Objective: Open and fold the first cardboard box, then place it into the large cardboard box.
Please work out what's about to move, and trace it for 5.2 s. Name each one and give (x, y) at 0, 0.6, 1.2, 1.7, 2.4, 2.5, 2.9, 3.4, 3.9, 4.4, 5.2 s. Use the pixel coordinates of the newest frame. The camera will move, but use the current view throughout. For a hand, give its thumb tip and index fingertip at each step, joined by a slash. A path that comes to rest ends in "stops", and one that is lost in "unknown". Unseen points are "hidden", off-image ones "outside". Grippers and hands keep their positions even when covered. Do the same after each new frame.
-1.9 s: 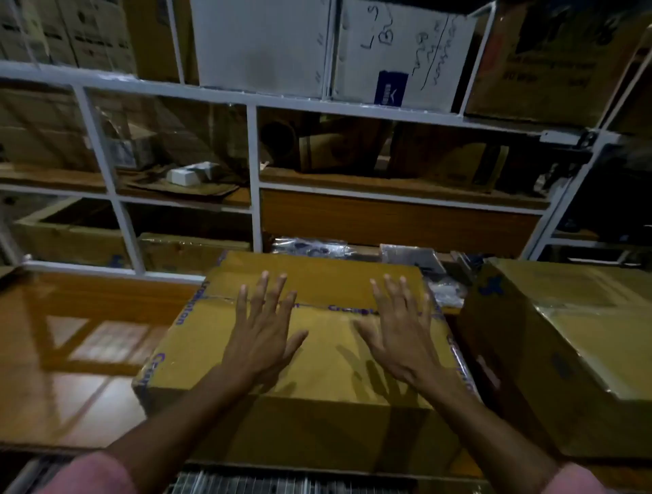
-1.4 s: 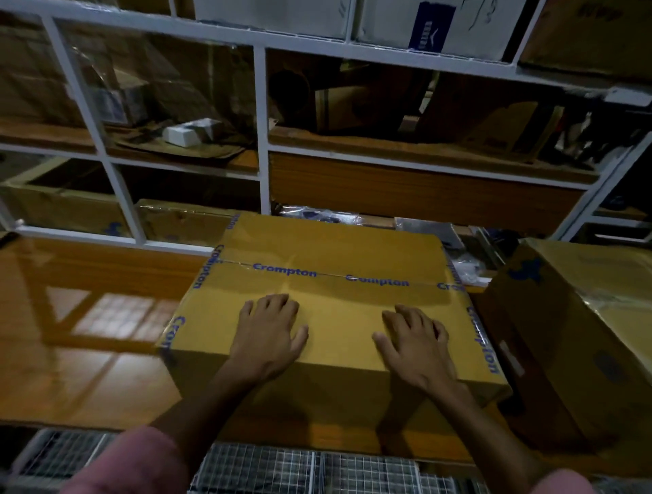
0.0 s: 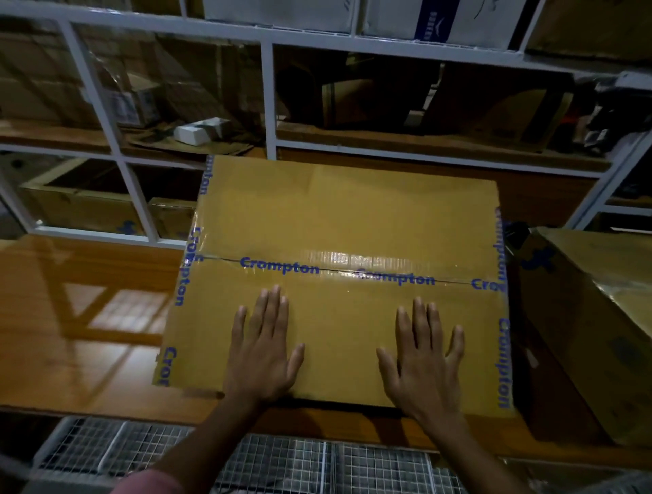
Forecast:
large yellow Crompton cardboard box: (341, 285) (343, 255) (342, 267) (339, 284) (340, 325) (344, 326) (331, 346) (326, 342) (305, 331) (319, 331) (308, 346)
left hand: (299, 343)/(278, 298) (302, 327)/(283, 289) (310, 250)/(294, 208) (298, 189)/(276, 204) (269, 321)/(253, 269) (271, 347)/(253, 288) (276, 393)/(261, 335) (250, 361)/(246, 343) (187, 312)/(181, 298) (194, 267)/(180, 241) (286, 404)/(285, 372)
right hand: (386, 349)/(408, 310) (376, 326)/(397, 294) (381, 257)/(395, 229) (394, 208)/(403, 207) (420, 327)/(437, 273) (420, 353)/(441, 295) (409, 408)/(416, 364) (339, 365)/(353, 341) (276, 327)/(288, 300) (294, 241)/(304, 252) (332, 402)/(328, 366)

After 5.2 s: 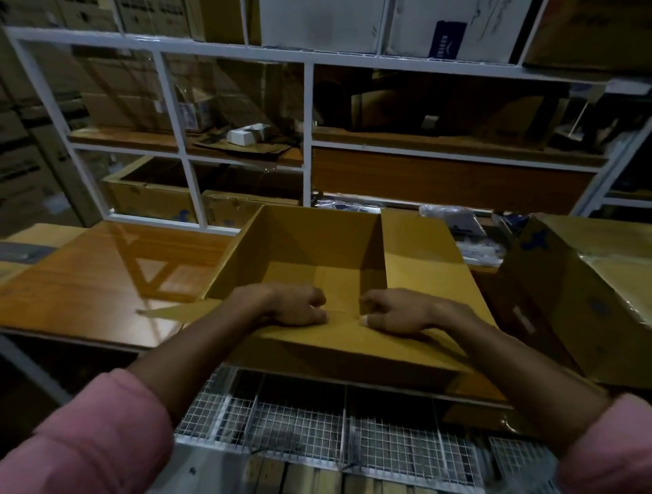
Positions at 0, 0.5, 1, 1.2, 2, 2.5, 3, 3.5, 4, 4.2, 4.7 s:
large yellow Crompton cardboard box: (341, 290) (343, 298) (323, 305) (310, 302) (312, 301) (326, 295) (320, 296) stops
Flipkart cardboard box: (591, 290) (591, 290) (591, 290) (591, 290) (591, 290) (591, 290) (591, 290) (591, 290) (638, 318) (615, 319) (573, 320)
left hand: (330, 315)/(326, 302) (322, 324)/(318, 319) (331, 319)/(318, 318) (308, 318)/(295, 319) (314, 320)/(300, 329) (333, 337)/(329, 335) (390, 312)/(366, 288) (521, 272)/(498, 236) (640, 259)/(601, 229) (642, 250)/(599, 226) (618, 241)/(568, 223)
right hand: (361, 318)/(357, 301) (358, 319)/(369, 303) (412, 289)/(432, 262) (411, 299)/(436, 275) (445, 314)/(444, 314) (450, 355)/(463, 350) (464, 332)/(487, 296) (562, 274)/(591, 245) outside outside outside

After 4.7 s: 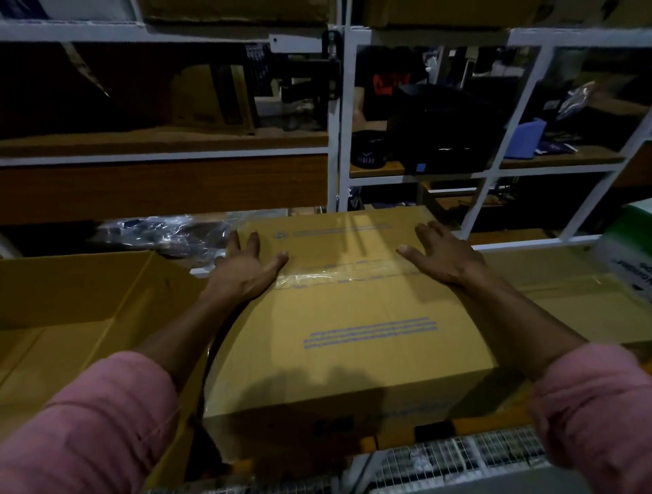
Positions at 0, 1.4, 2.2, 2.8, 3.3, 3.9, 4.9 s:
Flipkart cardboard box: (351, 321) (314, 252) (330, 240) (338, 323) (336, 329) (335, 321) (313, 369)
left hand: (287, 252)/(255, 232) (217, 235)/(145, 160) (213, 167)/(177, 131) (229, 399)/(185, 323) (231, 398)/(197, 394) (257, 330)/(235, 287) (312, 398)/(292, 404)
right hand: (401, 244)/(418, 224) (411, 230)/(462, 183) (450, 155)/(470, 128) (456, 376)/(518, 285) (455, 338)/(464, 326) (327, 312)/(328, 291) (339, 383)/(324, 354)

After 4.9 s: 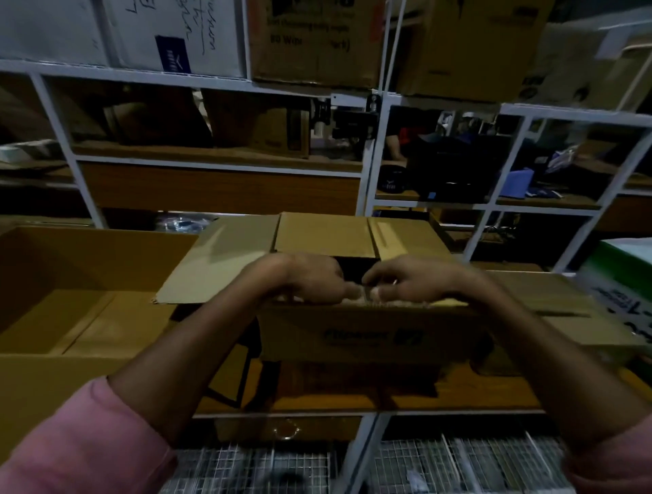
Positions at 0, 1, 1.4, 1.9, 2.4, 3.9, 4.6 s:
Flipkart cardboard box: (357, 285) (361, 301) (358, 300) (356, 300) (353, 314) (351, 281) (349, 308)
left hand: (360, 286)/(345, 298) (379, 297)/(367, 311) (408, 313)/(390, 311) (369, 319)/(353, 313) (353, 327)/(338, 329) (345, 238)/(332, 203) (309, 368)/(280, 319)
right hand: (372, 291)/(362, 282) (429, 278)/(451, 254) (462, 293)/(467, 285) (405, 317)/(401, 313) (397, 319)/(400, 334) (353, 241)/(360, 210) (420, 370)/(449, 335)

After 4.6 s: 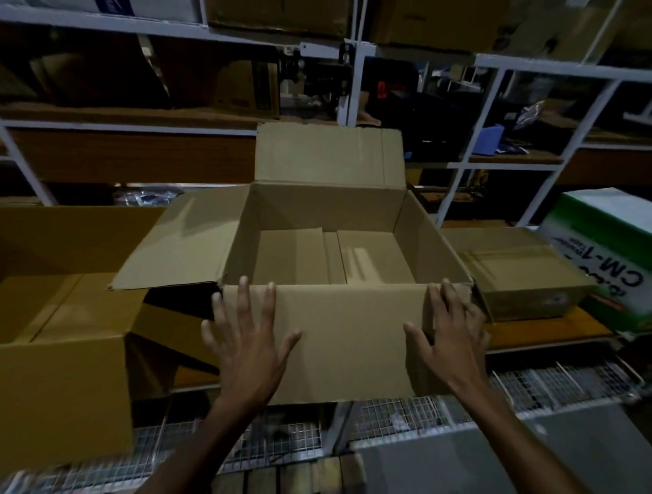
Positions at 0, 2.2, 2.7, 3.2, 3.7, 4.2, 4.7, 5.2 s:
Flipkart cardboard box: (336, 270) outside outside outside outside outside outside outside
left hand: (301, 331)/(268, 286) outside outside outside outside outside outside outside
right hand: (408, 322)/(432, 288) outside/(8, 213) (11, 276)/(33, 215) (3, 290)/(48, 232) outside/(58, 282) outside/(36, 317) outside outside

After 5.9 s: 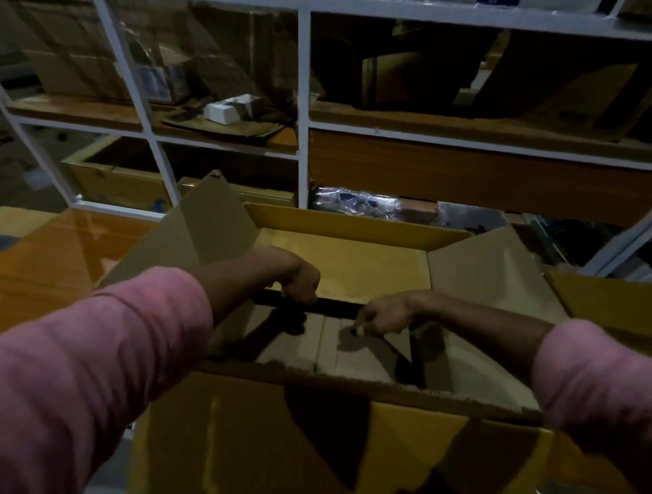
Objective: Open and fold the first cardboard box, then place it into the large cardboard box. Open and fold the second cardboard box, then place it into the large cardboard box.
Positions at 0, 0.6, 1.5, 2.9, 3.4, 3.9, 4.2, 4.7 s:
Flipkart cardboard box: (331, 311) (328, 323) (325, 322) (311, 278) stops
small Eveready cardboard box: (606, 306) (606, 306) (606, 306) (606, 306) outside (626, 369) (641, 371) outside
left hand: (310, 298)/(296, 302) (345, 235)/(335, 195) (340, 241)/(341, 208) outside outside outside/(589, 298) outside/(605, 302) outside
right hand: (359, 333)/(362, 334) (369, 232)/(378, 196) (372, 234)/(375, 207) outside outside outside outside outside

